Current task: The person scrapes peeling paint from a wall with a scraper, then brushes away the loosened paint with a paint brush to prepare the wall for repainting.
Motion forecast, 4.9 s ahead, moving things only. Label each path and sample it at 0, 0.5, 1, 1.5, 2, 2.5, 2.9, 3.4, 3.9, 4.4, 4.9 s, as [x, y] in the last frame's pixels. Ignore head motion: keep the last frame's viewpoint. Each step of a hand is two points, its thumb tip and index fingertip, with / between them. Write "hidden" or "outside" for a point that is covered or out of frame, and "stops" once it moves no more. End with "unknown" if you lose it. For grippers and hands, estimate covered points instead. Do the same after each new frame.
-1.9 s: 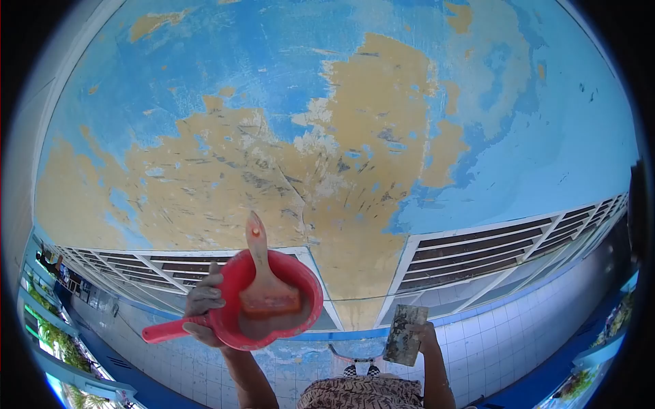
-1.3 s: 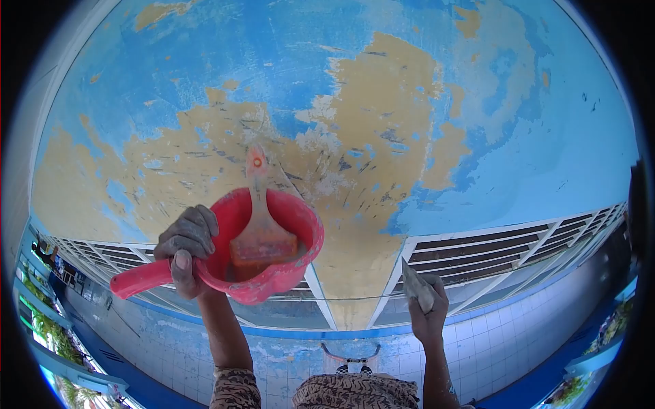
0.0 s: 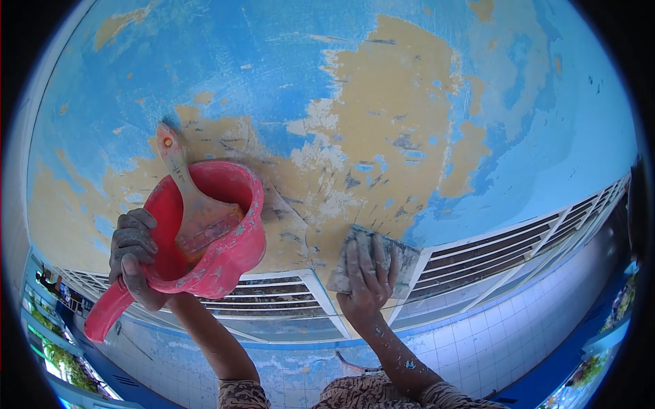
red plastic water dipper: [202, 229] [206, 237] [255, 316] [220, 278] [225, 271] [223, 272] [226, 270] [227, 269] [221, 272] stops
wooden-handled paint brush: [195, 202] [196, 206] [243, 298] [209, 269] [212, 262] [209, 263] [214, 262] [213, 262] [208, 264] stops
paint-stained metal scraper: [374, 264] [375, 263] [426, 305] [398, 265] [387, 256] [363, 251] [401, 244] [403, 226] [396, 206] [407, 213] [428, 209]
left hand: [131, 257]/[147, 265] [135, 264]/[153, 268] [218, 366]/[226, 353] [227, 319]/[223, 321] [229, 313]/[225, 318] [232, 320]/[227, 322] [232, 316]/[230, 320] [230, 317]/[229, 320] [227, 317]/[224, 319] stops
right hand: [345, 273]/[349, 245] [350, 282]/[340, 246] [441, 286]/[443, 278] [403, 252]/[410, 252] [392, 247]/[399, 247] [361, 246]/[368, 248] [408, 233]/[415, 234] [418, 217]/[429, 211] [404, 190]/[412, 187] [415, 194]/[424, 190] [443, 183]/[448, 177]

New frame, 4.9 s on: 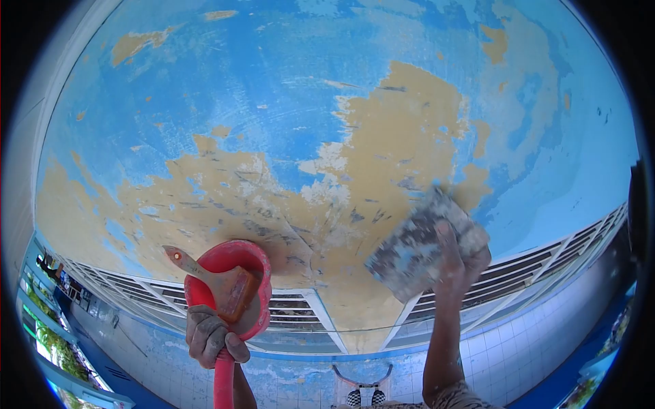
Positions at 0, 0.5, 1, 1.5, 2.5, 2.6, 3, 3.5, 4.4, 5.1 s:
red plastic water dipper: [229, 291] [230, 289] [226, 291] [224, 292] [210, 341] [210, 344] [245, 363] [284, 370] [255, 363] [305, 374]
wooden-handled paint brush: [217, 282] [217, 281] [214, 282] [210, 282] [194, 334] [194, 337] [229, 355] [268, 363] [239, 354] [286, 356]
paint-stained metal scraper: [426, 245] [430, 234] [410, 237] [347, 209] [321, 224] [321, 233] [325, 318] [382, 333] [389, 351] [383, 363]
left hand: [230, 331]/[228, 332] [228, 332]/[226, 334] [226, 330]/[224, 331] [228, 329]/[225, 330] [220, 378]/[218, 379] [221, 380]/[219, 381] [252, 397]/[250, 397] [304, 397]/[291, 395] [294, 401]/[276, 392] outside
right hand: [442, 222]/[448, 216] [443, 211]/[452, 209] [421, 216]/[430, 211] [352, 187]/[366, 172] [325, 190]/[341, 176] [323, 191]/[340, 178] [316, 300]/[322, 285] [405, 332]/[402, 326] [417, 339]/[410, 322] [392, 339]/[388, 333]

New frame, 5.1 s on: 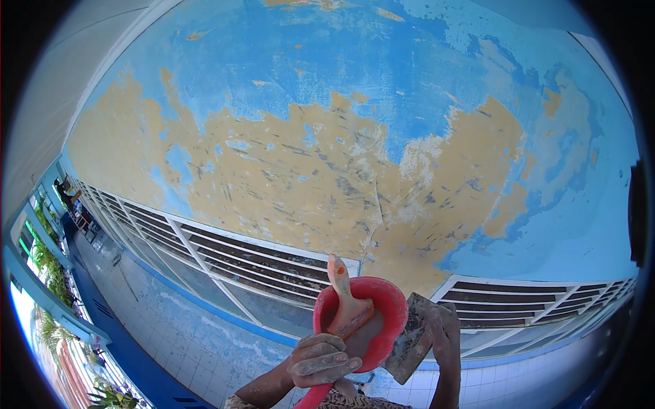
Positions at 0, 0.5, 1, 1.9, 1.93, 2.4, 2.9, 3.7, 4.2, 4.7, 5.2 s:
red plastic water dipper: [360, 323] [372, 331] [370, 332] [381, 341] [386, 341] [428, 346] [411, 346] [403, 340] [401, 343] [401, 346] [388, 350]
wooden-handled paint brush: [347, 304] [361, 316] [368, 315] [392, 351] [396, 352] [438, 356] [423, 358] [412, 350] [411, 352] [410, 353] [398, 358]
paint-stained metal scraper: [413, 336] [400, 372] [360, 372] [343, 366] [337, 365] [307, 247] [331, 213] [291, 208] [290, 219] [288, 215] [282, 191]
left hand: [358, 386]/[358, 362] [388, 375]/[388, 362] [373, 378]/[339, 342] [339, 376]/[344, 357] [333, 376]/[340, 356] [294, 274]/[306, 248] [339, 230]/[320, 191] [317, 214]/[300, 180] [313, 229]/[302, 191] [310, 225]/[301, 187] [298, 199]/[291, 159]
right hand: [429, 314]/[422, 311] [392, 329]/[396, 332] [394, 327]/[390, 328] [391, 359]/[396, 356] [396, 360]/[402, 357] [436, 359]/[440, 358] [426, 355]/[429, 356] [413, 347]/[417, 349] [409, 347]/[414, 350] [413, 349]/[415, 354] [400, 356]/[408, 358]

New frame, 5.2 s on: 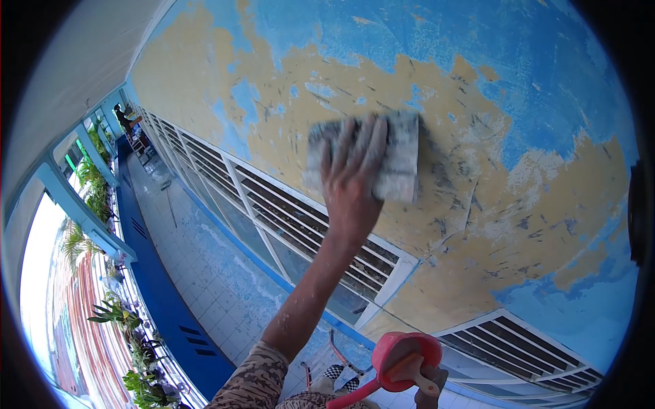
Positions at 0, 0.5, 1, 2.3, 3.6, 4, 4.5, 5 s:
red plastic water dipper: [406, 361] [414, 363] [430, 364] [432, 359] [583, 305] [573, 298] [550, 311] [542, 304]
wooden-handled paint brush: [412, 372] [418, 374] [433, 375] [434, 371] [571, 351] [567, 342] [546, 349] [534, 343]
paint-stained metal scraper: [363, 157] [402, 188] [439, 187] [453, 175] [475, 133] [464, 88] [444, 137] [441, 100]
left hand: [378, 172]/[385, 122] [427, 205]/[439, 170] [449, 215]/[491, 193] [470, 214]/[507, 179] [479, 171]/[541, 143] [458, 132]/[531, 90] [459, 153]/[501, 116] [454, 135]/[497, 88]
right hand: [415, 372]/[421, 376] [429, 375]/[431, 379] [437, 366]/[437, 369] [436, 362]/[433, 367] [597, 265]/[600, 262] [585, 254]/[588, 240] [562, 267]/[565, 252] [553, 265]/[551, 260]

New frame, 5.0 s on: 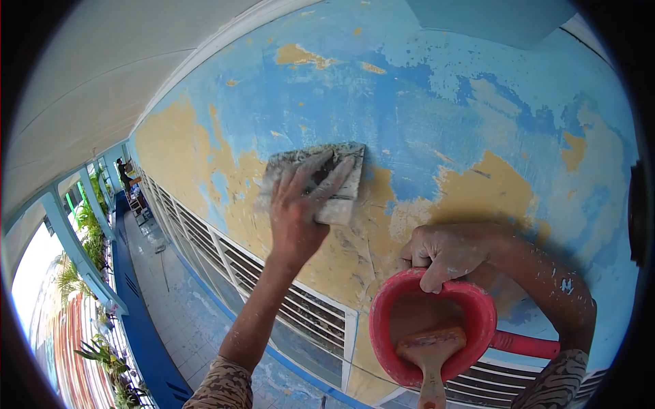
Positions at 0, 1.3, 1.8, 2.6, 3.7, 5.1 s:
red plastic water dipper: [433, 326] [420, 323] [415, 320] stops
wooden-handled paint brush: [432, 362] [411, 364] [407, 359] stops
paint-stained metal scraper: [312, 184] [291, 188] [277, 154] [283, 176] [297, 166] [297, 167]
left hand: [334, 204]/[351, 164] [304, 217]/[318, 167] [286, 175]/[300, 126] [297, 196]/[313, 149] [307, 185]/[331, 138] [307, 189]/[338, 144]
right hand: [436, 290]/[439, 286] [425, 288]/[431, 285] [422, 287]/[429, 282] stops

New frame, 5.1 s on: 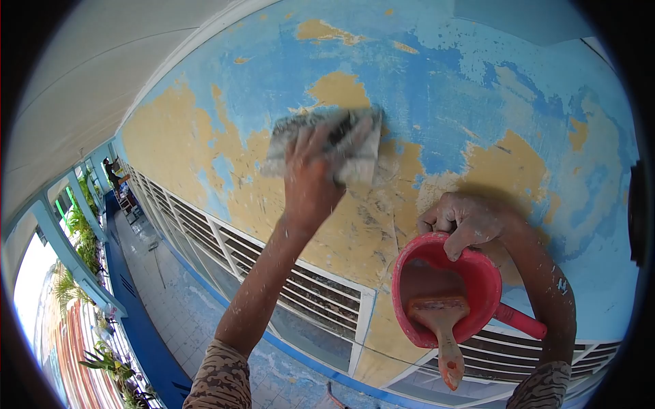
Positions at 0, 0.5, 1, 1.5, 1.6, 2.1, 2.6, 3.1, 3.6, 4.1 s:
red plastic water dipper: [446, 289] [446, 289] [446, 291] [447, 291] [448, 292] [445, 290] [443, 290] [437, 291] stops
wooden-handled paint brush: [443, 329] [442, 328] [441, 330] [444, 329] [445, 329] [442, 329] [437, 328] [430, 329] [425, 328] [425, 328]
paint-stained metal scraper: [323, 146] [328, 155] [335, 136] [310, 72] [321, 98] [303, 109] [287, 78] [288, 116] [268, 71] [282, 93]
left hand: [332, 169]/[369, 122] [338, 184]/[377, 136] [343, 160]/[378, 115] [316, 95]/[343, 49] [324, 114]/[356, 67] [312, 128]/[341, 81] [294, 92]/[309, 50] [297, 123]/[307, 84] [268, 84]/[282, 45] [289, 103]/[314, 65]
right hand: [457, 257]/[457, 255] [458, 256]/[457, 255] [458, 259]/[455, 257] [457, 259]/[457, 257] [457, 259]/[457, 258] [455, 258]/[455, 256] [453, 258]/[452, 256] [446, 260]/[447, 259] stops

